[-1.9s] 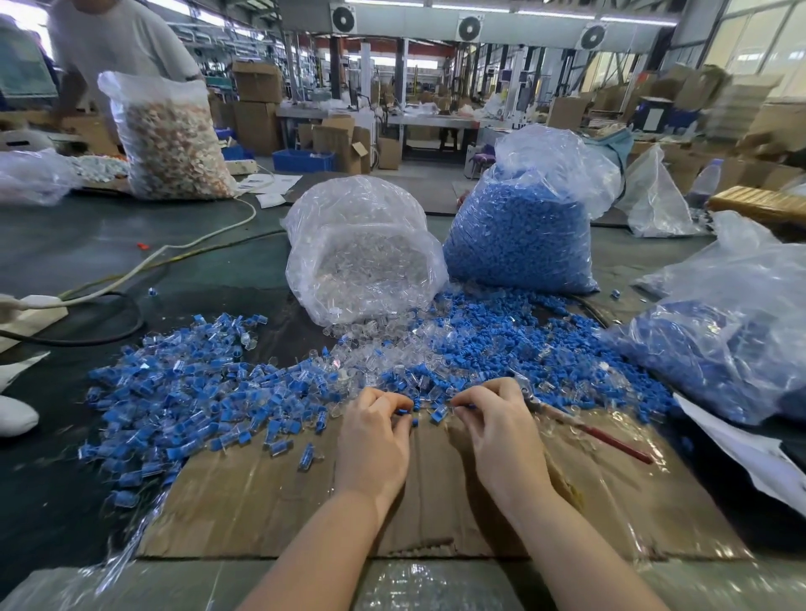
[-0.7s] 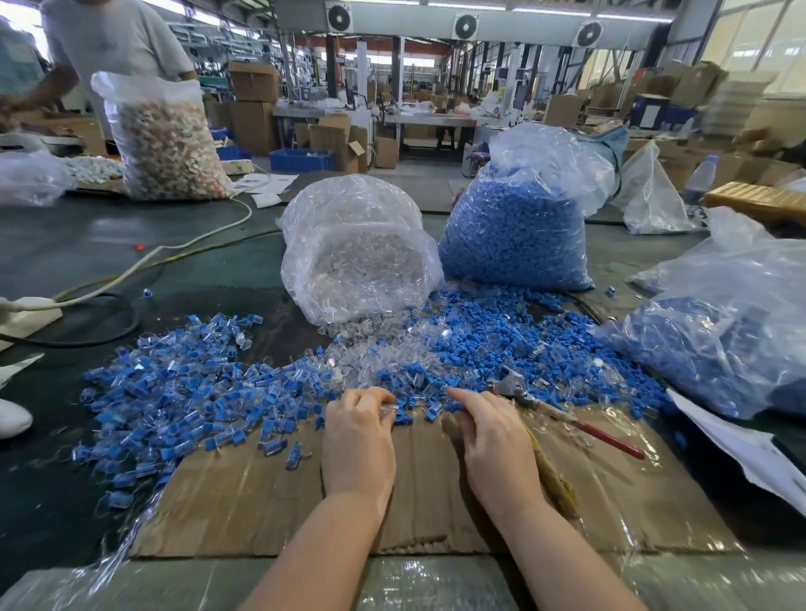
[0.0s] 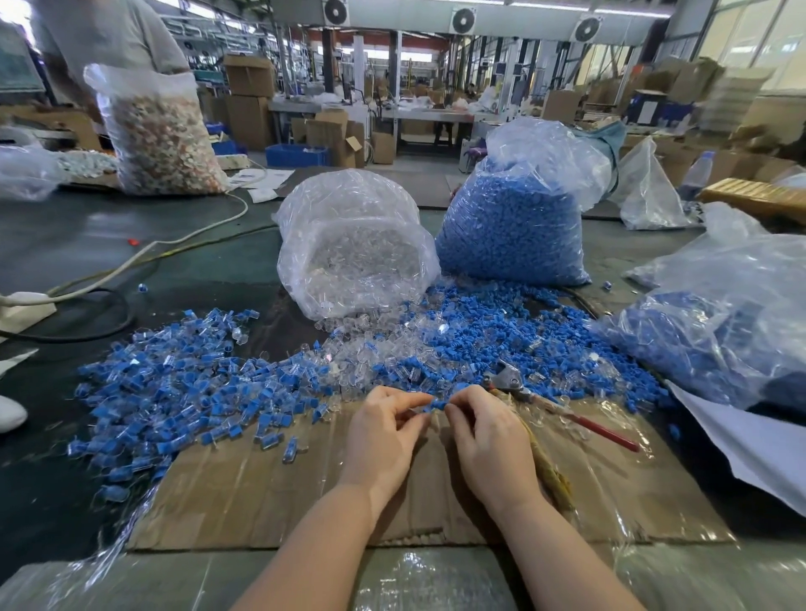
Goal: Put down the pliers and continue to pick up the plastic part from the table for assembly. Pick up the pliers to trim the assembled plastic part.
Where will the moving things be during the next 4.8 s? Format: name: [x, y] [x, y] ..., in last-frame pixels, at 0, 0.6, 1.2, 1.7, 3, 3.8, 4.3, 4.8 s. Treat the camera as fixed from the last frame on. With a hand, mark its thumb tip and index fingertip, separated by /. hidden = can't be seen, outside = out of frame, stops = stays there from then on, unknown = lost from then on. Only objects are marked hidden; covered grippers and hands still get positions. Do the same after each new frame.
pliers with red and yellow handles: [552, 427] [552, 427] [552, 427] [552, 427] [552, 421] [472, 408] [460, 419] [462, 426]
small blue and clear plastic part: [424, 408] [423, 414] [428, 414] [428, 411] [416, 406] [414, 360] [403, 364] [404, 372]
left hand: [429, 408]/[434, 388] [417, 414]/[424, 409] [422, 413]/[430, 405] [424, 415]/[429, 409] [415, 412]/[421, 405] [408, 363]/[409, 357] [394, 366]/[396, 361] [394, 374]/[397, 368]
right hand: [446, 403]/[450, 412] [434, 414]/[444, 426] [425, 425]/[425, 408] [433, 424]/[440, 398] [532, 434]/[552, 379] [472, 433]/[464, 420] [458, 447]/[452, 438] [459, 440]/[456, 441]

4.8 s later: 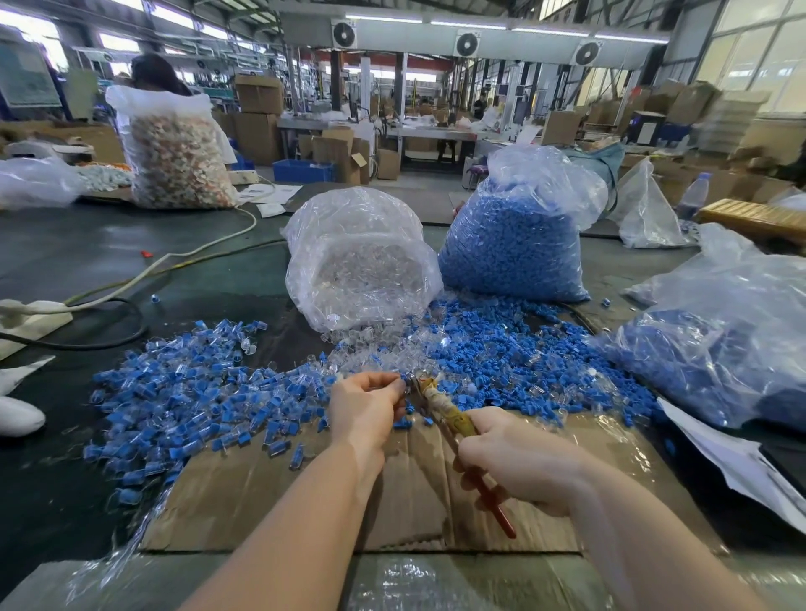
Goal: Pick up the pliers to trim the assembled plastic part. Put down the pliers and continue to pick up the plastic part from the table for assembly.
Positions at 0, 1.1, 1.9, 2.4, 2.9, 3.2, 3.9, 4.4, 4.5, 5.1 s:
pliers with red and yellow handles: [462, 435] [466, 440] [574, 434] stops
small blue and clear plastic part: hidden hidden hidden [426, 429] [429, 418] [430, 411] [429, 425] stops
left hand: [398, 385]/[400, 379] [391, 384]/[401, 379] [319, 386]/[319, 367] [436, 420]/[438, 408] [436, 425]/[441, 403] [431, 419]/[434, 412] [434, 426]/[439, 425] stops
right hand: [459, 449]/[456, 450] [466, 486]/[434, 445] [537, 425]/[557, 399] [518, 417]/[504, 385] [469, 406]/[462, 398] [437, 406]/[430, 400] [470, 394]/[473, 391] [471, 390]/[474, 389] [479, 392]/[474, 388] [491, 394]/[479, 386]

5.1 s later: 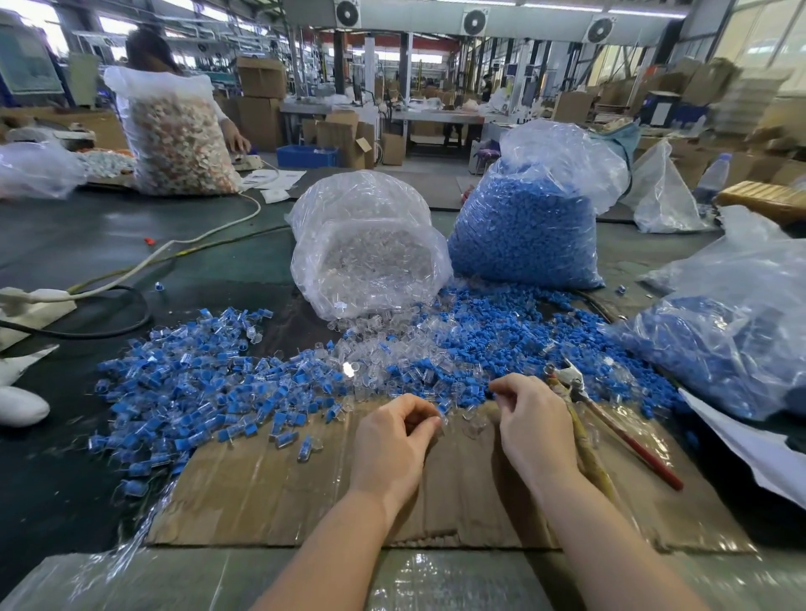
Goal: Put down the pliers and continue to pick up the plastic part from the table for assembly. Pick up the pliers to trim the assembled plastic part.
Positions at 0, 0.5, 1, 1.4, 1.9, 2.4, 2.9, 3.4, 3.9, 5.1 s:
pliers with red and yellow handles: [600, 430] [600, 430] [600, 430] [600, 430] [600, 430] [600, 430] [594, 424] [572, 415] [486, 432] [487, 442]
small blue and clear plastic part: [441, 417] [440, 416] [436, 408] [444, 413] [445, 416] [447, 419] [440, 414] [431, 399] [420, 380] [425, 380]
left hand: [442, 416]/[447, 413] [443, 416]/[449, 415] [437, 410]/[443, 408] [437, 413]/[444, 412] [439, 413]/[446, 409] [441, 415]/[452, 410] [438, 414]/[441, 411] [430, 402]/[432, 398] [420, 382]/[424, 382] [420, 378]/[424, 380]
right hand: [505, 385]/[493, 376] [487, 390]/[483, 374] [466, 406]/[449, 385] [450, 420]/[447, 418] [446, 418]/[451, 427] [443, 421]/[449, 429] [538, 405]/[580, 380] [551, 409]/[574, 413] [475, 456]/[464, 438] [490, 471]/[459, 435]

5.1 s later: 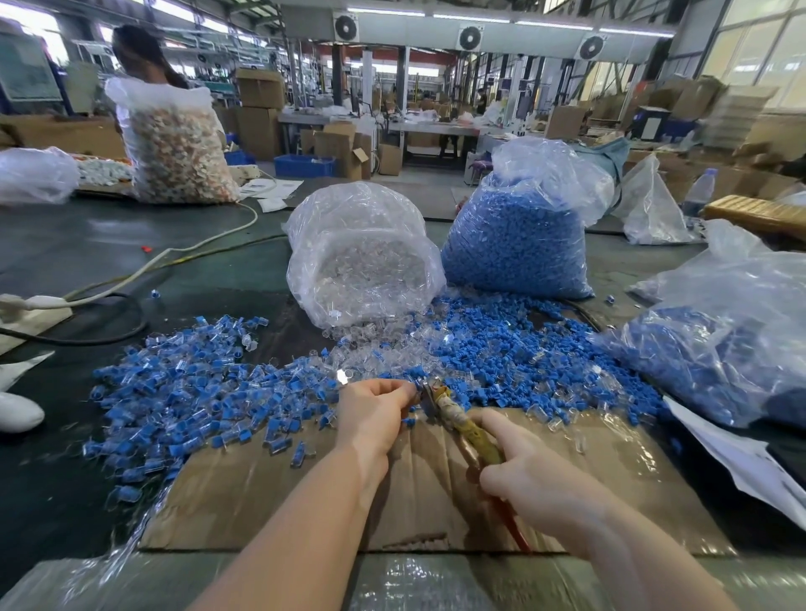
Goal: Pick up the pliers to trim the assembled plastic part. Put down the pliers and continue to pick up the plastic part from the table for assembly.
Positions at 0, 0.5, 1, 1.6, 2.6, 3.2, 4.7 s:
pliers with red and yellow handles: [476, 447] [575, 429] [585, 436] stops
small blue and clear plastic part: hidden hidden hidden hidden [422, 410] [426, 412] [440, 422]
left hand: [412, 385]/[416, 387] [326, 373]/[330, 361] [411, 407]/[415, 388] [465, 431]/[470, 421] [433, 408]/[427, 385] [429, 415]/[434, 411] [439, 424]/[444, 419]
right hand: [478, 476]/[448, 440] [553, 437]/[570, 391] [547, 434]/[583, 400] [511, 389]/[498, 382] [504, 384]/[489, 383] [482, 377]/[484, 380] [430, 436]/[442, 429]

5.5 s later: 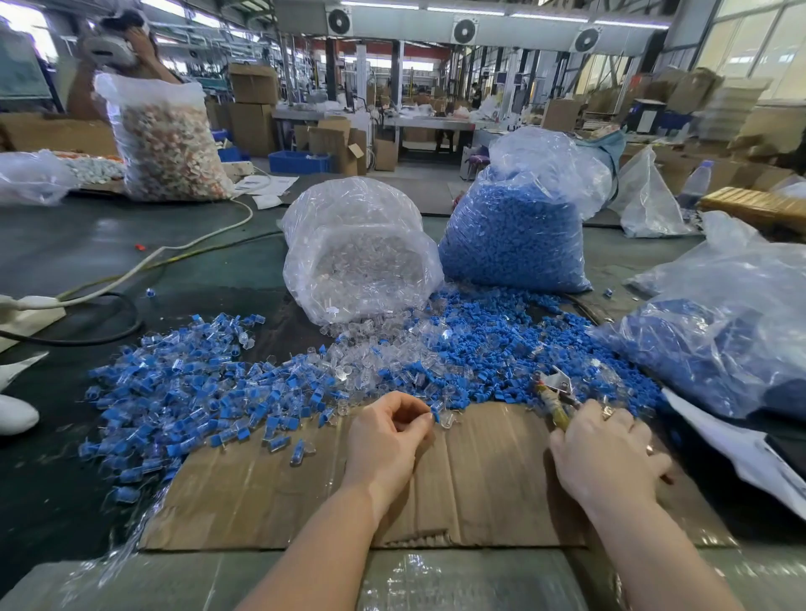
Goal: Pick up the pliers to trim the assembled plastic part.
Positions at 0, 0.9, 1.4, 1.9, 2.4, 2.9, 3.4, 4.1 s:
pliers with red and yellow handles: [586, 430] [467, 436] [469, 437] [472, 438] [530, 409] [552, 416] stops
small blue and clear plastic part: [431, 413] [408, 384] [411, 384] [412, 386] hidden hidden hidden hidden
left hand: [430, 415]/[433, 412] [402, 386]/[404, 382] [405, 385]/[405, 380] [404, 387]/[405, 382] [352, 371]/[360, 370] [294, 388]/[311, 366] [341, 382]/[341, 367] [341, 411]/[340, 397]
right hand: [561, 422]/[591, 409] [475, 471]/[457, 457] [480, 470]/[459, 459] [476, 481]/[448, 454] [500, 418]/[532, 370] [511, 414]/[555, 375] [506, 413]/[549, 379] [521, 415]/[550, 384]

